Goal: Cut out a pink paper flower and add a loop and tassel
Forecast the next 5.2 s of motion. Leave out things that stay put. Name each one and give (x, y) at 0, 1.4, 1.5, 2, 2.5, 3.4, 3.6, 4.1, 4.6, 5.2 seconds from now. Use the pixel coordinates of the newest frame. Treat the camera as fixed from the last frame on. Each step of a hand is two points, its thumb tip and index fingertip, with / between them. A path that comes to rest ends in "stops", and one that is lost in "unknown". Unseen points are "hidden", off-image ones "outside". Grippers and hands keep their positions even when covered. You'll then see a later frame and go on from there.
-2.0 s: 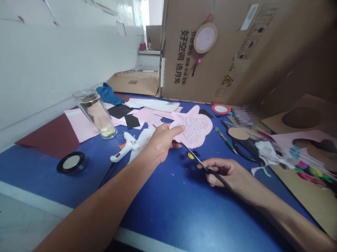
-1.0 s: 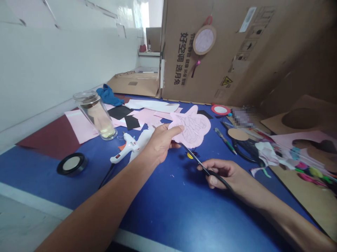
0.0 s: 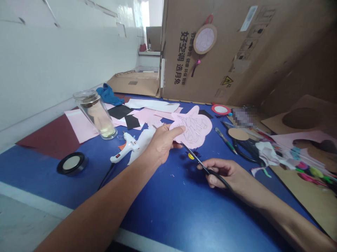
pink paper flower cutout: (193, 127) (192, 127) (193, 127) (192, 126) (193, 127) (193, 128) (194, 128) (185, 121) (175, 115) (178, 116)
black-handled scissors: (203, 167) (203, 166) (203, 166) (203, 166) (203, 166) (203, 167) (203, 167) (202, 170) (206, 166) (217, 129)
left hand: (187, 126)/(187, 129) (187, 127)/(187, 129) (187, 126)/(187, 129) (186, 126)/(186, 128) (186, 127)/(186, 128) (188, 127)/(187, 130) (190, 127)/(187, 130) (183, 124)/(178, 124) (180, 120)/(173, 110) (182, 121)/(174, 108)
right hand: (203, 178)/(196, 172) (203, 178)/(196, 171) (203, 178)/(196, 171) (203, 177)/(197, 172) (203, 177)/(196, 171) (204, 179)/(196, 173) (203, 181)/(196, 174) (202, 183)/(196, 176) (200, 175)/(198, 166) (218, 128)/(204, 128)

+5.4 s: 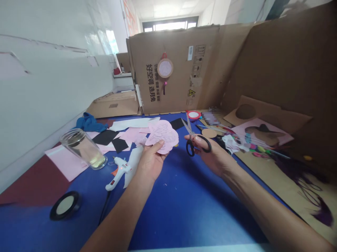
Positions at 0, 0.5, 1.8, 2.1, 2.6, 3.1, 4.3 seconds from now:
pink paper flower cutout: (163, 136) (175, 140) (156, 138) stops
black-handled scissors: (193, 139) (199, 140) (186, 151) (185, 152) (185, 154) stops
left hand: (167, 140)/(159, 129) (177, 145)/(171, 133) (159, 137)/(146, 124) (160, 137)/(150, 124) (159, 136)/(148, 124) stops
right hand: (194, 136)/(187, 137) (201, 139)/(191, 141) (184, 162)/(179, 152) (183, 164)/(178, 156) stops

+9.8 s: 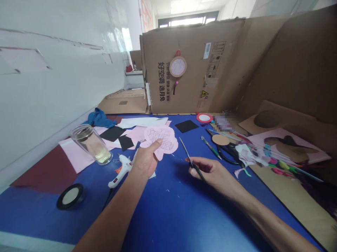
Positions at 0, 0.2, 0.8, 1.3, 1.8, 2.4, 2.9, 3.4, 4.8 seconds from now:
right hand: (188, 170)/(183, 161) (186, 171)/(181, 162) (182, 172)/(177, 164) stops

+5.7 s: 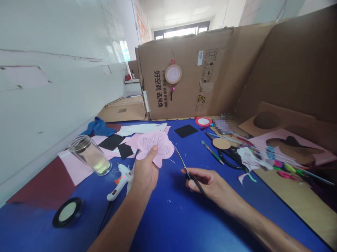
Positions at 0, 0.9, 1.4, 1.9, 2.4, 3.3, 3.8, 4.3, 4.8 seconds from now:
left hand: (158, 144)/(147, 132) (160, 145)/(148, 132) (159, 145)/(147, 133) (159, 146)/(147, 132) (160, 145)/(146, 133) (163, 146)/(155, 137) (164, 147)/(157, 138) (164, 147)/(159, 140) (164, 148)/(158, 141)

